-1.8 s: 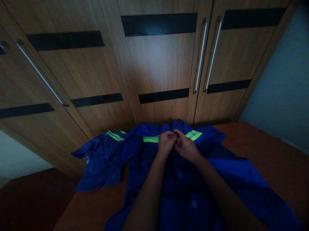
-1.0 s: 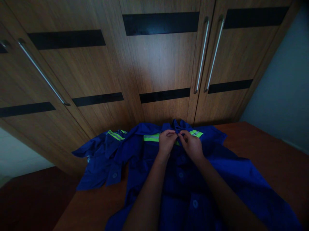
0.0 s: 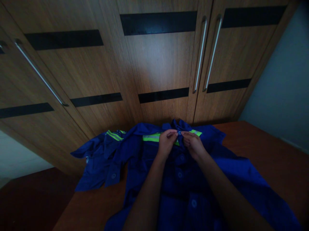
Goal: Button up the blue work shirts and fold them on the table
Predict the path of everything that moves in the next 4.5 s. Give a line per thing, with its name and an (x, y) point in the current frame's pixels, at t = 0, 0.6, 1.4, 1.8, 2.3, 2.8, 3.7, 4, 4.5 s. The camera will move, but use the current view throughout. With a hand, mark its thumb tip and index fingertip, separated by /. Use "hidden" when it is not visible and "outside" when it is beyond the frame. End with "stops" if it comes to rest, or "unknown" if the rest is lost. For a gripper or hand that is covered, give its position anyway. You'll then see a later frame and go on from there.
blue work shirt with reflective stripe: (182, 180) (182, 179) (182, 180) (183, 180) (183, 182) (183, 183) (181, 167) (184, 175) (183, 181)
left hand: (179, 134)/(178, 132) (177, 138)/(177, 137) (167, 133)/(171, 132) (171, 131)/(167, 125) (160, 141)/(161, 133) (157, 142)/(152, 140) (165, 107)/(163, 103) (165, 144)/(165, 142) (166, 173)/(169, 159)
right hand: (181, 133)/(182, 136) (182, 135)/(183, 136) (181, 120)/(180, 122) (191, 128)/(187, 122) (192, 132)/(194, 133) (197, 131)/(200, 135) (180, 101)/(177, 93) (178, 133)/(181, 131) (174, 146)/(175, 143)

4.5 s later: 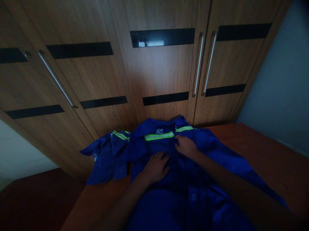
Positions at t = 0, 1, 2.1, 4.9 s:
blue work shirt with reflective stripe: (184, 176) (186, 173) (190, 185) (190, 179)
left hand: (169, 169)/(171, 156) (180, 137)/(175, 133) (142, 163)/(146, 161) (124, 139)/(130, 142)
right hand: (176, 145)/(176, 142) (185, 209)/(173, 196) (241, 160)/(238, 166) (222, 142)/(229, 145)

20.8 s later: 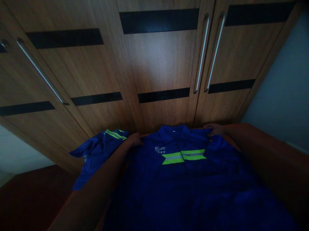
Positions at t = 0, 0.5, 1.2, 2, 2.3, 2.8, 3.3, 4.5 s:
blue work shirt with reflective stripe: (187, 183) (187, 183) (197, 214) outside (200, 229) (200, 217) (199, 193) (199, 195)
left hand: (144, 138)/(143, 137) (143, 139)/(145, 137) (129, 206)/(137, 202) outside/(120, 227) outside outside/(200, 204) (196, 198)/(192, 174) (205, 198)/(192, 168)
right hand: (207, 136)/(203, 130) (205, 130)/(203, 130) (264, 187)/(254, 178) outside/(292, 213) (282, 230)/(262, 216) (203, 215)/(192, 190) (189, 169)/(184, 156) (266, 166)/(258, 178)

